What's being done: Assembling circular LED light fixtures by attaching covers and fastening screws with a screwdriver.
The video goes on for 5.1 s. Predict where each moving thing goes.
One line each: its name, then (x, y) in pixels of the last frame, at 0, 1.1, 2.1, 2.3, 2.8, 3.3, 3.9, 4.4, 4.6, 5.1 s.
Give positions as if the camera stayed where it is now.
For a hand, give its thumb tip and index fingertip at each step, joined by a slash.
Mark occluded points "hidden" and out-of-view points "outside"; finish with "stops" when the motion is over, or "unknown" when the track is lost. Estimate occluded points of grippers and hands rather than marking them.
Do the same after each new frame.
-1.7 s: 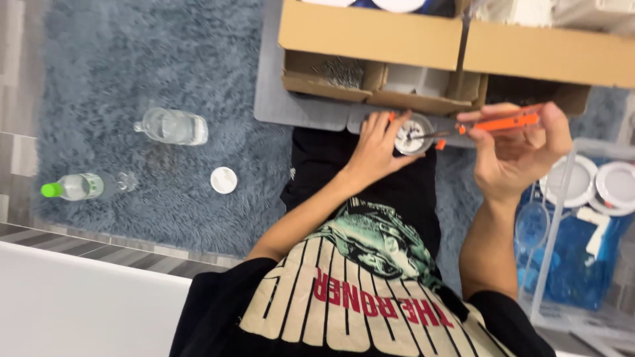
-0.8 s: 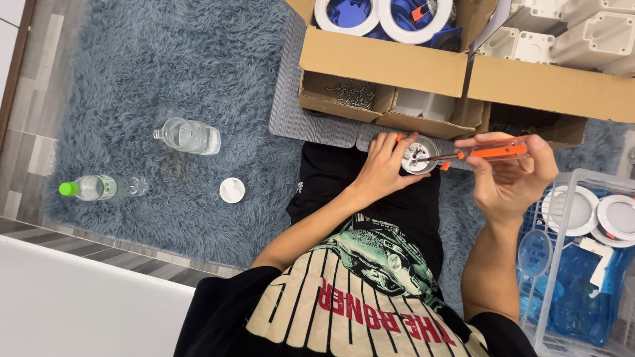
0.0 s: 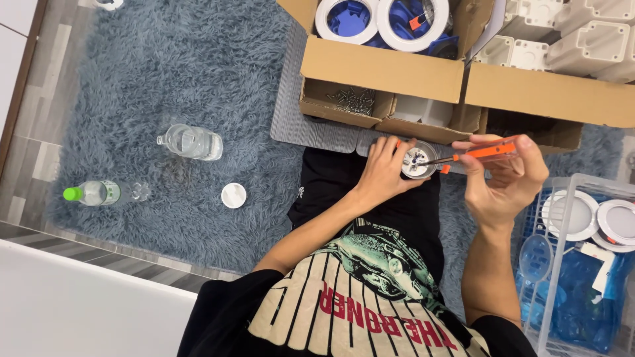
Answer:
orange-handled screwdriver: (470, 155) (490, 149) (469, 145) (496, 157) (462, 180) (433, 206) (453, 201) (458, 198) (455, 198) (452, 192)
grey metal LED housing with orange clips: (419, 161) (418, 165) (419, 161) (418, 163) (394, 170) (397, 184) (413, 179) (416, 179) (414, 172) (412, 172)
left hand: (427, 179)/(413, 142) (424, 183)/(411, 145) (428, 180)/(412, 142) (427, 183)/(412, 143) (403, 200)/(398, 147) (406, 209)/(407, 170) (403, 193)/(413, 169) (406, 197)/(408, 174) (408, 189)/(407, 172) (403, 190)/(400, 168)
right hand: (466, 152)/(519, 141) (489, 146)/(552, 137) (465, 144)/(522, 132) (500, 152)/(571, 159) (448, 183)/(466, 161) (410, 198)/(416, 179) (424, 187)/(449, 190) (422, 188)/(450, 179) (424, 180)/(450, 187) (422, 188)/(457, 158)

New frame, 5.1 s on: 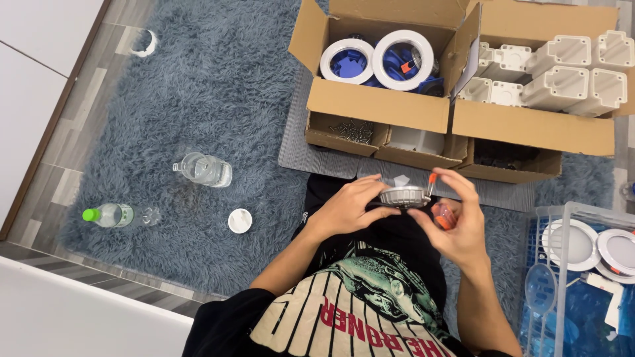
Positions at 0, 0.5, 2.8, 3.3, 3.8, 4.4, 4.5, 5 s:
orange-handled screwdriver: (443, 215) (422, 335) (374, 234) stops
grey metal LED housing with orange clips: (405, 196) (363, 89) (355, 37) stops
grey metal LED housing with orange clips: hidden hidden hidden hidden (430, 209) (404, 220) stops
white plastic trim ring: (613, 276) (613, 276) hidden hidden (417, 206) (392, 220) (391, 220) (375, 204)
frosted white diffuser disc: hidden hidden hidden hidden (417, 206) (391, 219) (390, 219) (375, 204)
left hand: (396, 211)/(393, 192) (363, 112)/(361, 83) (407, 243)/(407, 227) (406, 236)/(410, 218) (417, 236)/(411, 171) (395, 249)/(398, 185) (392, 245)/(398, 180) (363, 202)/(390, 170)
right hand: (414, 210)/(442, 182) (411, 335)/(398, 345) unknown

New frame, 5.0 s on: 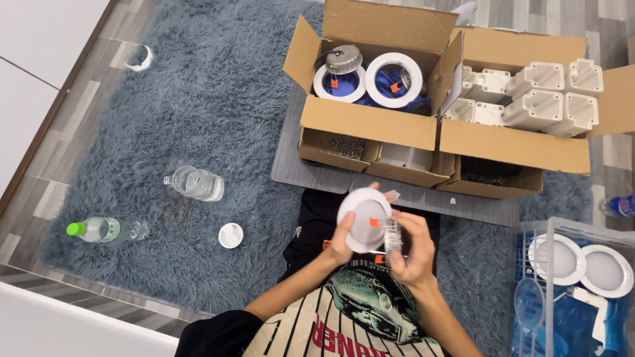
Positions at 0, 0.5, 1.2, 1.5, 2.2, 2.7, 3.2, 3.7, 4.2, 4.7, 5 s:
grey metal LED housing with orange clips: (393, 238) (407, 251) (400, 260) (443, 225) (406, 246) (394, 259) (391, 261) (382, 253) (369, 222) (367, 217) (362, 215)
white plastic trim ring: (364, 220) (344, 199) (366, 202) (352, 191) (352, 175) (396, 91) stops
frosted white diffuser disc: (364, 220) (344, 198) (378, 218) (430, 183) (394, 154) stops
left hand: (352, 218)/(378, 186) (327, 189)/(346, 182) (361, 216)/(367, 206) (350, 203)/(359, 189) (345, 193)/(347, 180) (372, 100)/(383, 91) (371, 112)/(379, 88) (373, 236)/(379, 194) (376, 244)/(379, 210) (368, 245)/(370, 192) (359, 221)/(368, 192)
right hand: (393, 253)/(397, 219) (420, 265)/(420, 234) (398, 225)/(395, 215) (448, 197)/(444, 192) (395, 218)/(394, 205) (379, 229)/(374, 224) (376, 232)/(370, 231) (380, 236)/(379, 222) (378, 236)/(381, 212) (367, 245)/(371, 232) (367, 341)/(360, 339)

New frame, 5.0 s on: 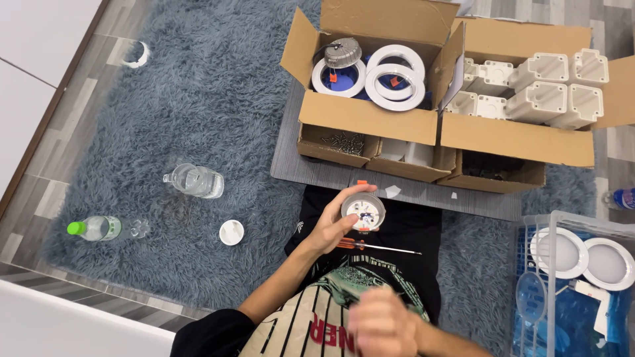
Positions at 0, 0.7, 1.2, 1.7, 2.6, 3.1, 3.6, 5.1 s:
orange-handled screwdriver: (367, 246) (367, 246) (367, 246) (367, 246) (368, 239) (455, 236) (454, 209) (401, 191)
grey metal LED housing with orange clips: (362, 212) (362, 212) (354, 204) (354, 202) (353, 194) stops
left hand: (359, 218)/(368, 188) (364, 232)/(368, 183) (356, 217)/(358, 177) (367, 235)/(352, 171) (373, 223)/(347, 165) (375, 219)/(350, 167) stops
right hand: (367, 339)/(359, 337) (363, 355)/(360, 352) outside/(366, 352) (351, 278)/(347, 263) (369, 249)/(371, 241) (436, 245)/(453, 220) (454, 214)/(512, 210) (418, 203)/(456, 194)

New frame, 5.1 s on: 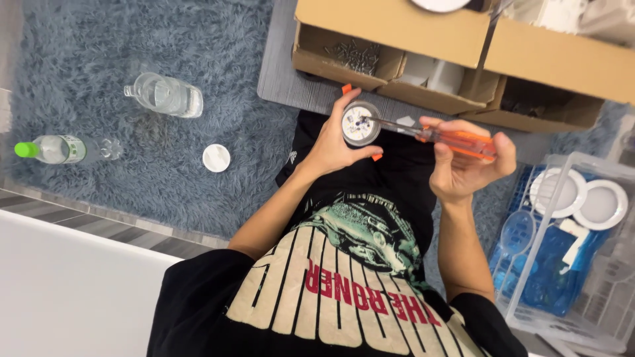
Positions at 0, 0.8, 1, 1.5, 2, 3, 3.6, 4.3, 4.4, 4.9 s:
orange-handled screwdriver: (442, 137) (400, 144) (401, 145) (417, 136) (445, 133) (450, 138) (436, 143) (430, 140) (428, 140) (414, 145)
left hand: (380, 152)/(358, 91) (380, 156)/(359, 92) (381, 156)/(360, 92) (382, 151)/(363, 94) (381, 151)/(364, 96) (379, 150)/(364, 99) (378, 151)/(364, 105) (378, 151)/(363, 98) stops
right hand: (443, 144)/(500, 139) (400, 153)/(421, 148) (390, 149)/(417, 143) (412, 141)/(457, 117) (443, 138)/(513, 117) (448, 140)/(520, 116) (443, 147)/(495, 133) (423, 146)/(478, 124) (423, 146)/(475, 125) (407, 153)/(433, 141)

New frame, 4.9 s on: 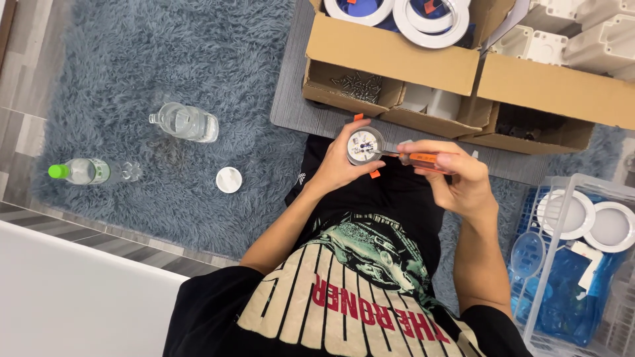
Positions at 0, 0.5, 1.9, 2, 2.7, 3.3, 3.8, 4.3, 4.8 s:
orange-handled screwdriver: (417, 159) (406, 168) (435, 152) (433, 152) (420, 154) (393, 166) (481, 193) (524, 219) (381, 208)
grey metal LED housing with orange clips: (365, 146) (365, 145) (365, 148) (365, 145) (366, 145) (364, 145) (360, 146) (362, 157) (336, 32)
left hand: (385, 168)/(369, 119) (385, 167)/(370, 120) (382, 165)/(370, 125) (382, 165)/(370, 125) (385, 167)/(370, 120) (381, 169)/(370, 121) (373, 165)/(365, 128) (344, 182)/(375, 133) (320, 43)/(330, 12)
right hand: (411, 168)/(434, 155) (399, 177)/(416, 169) (440, 158)/(486, 147) (437, 160)/(482, 147) (415, 162)/(454, 142) (376, 170)/(401, 158) (482, 208)/(564, 202) (546, 227)/(634, 204) (372, 216)/(363, 192)

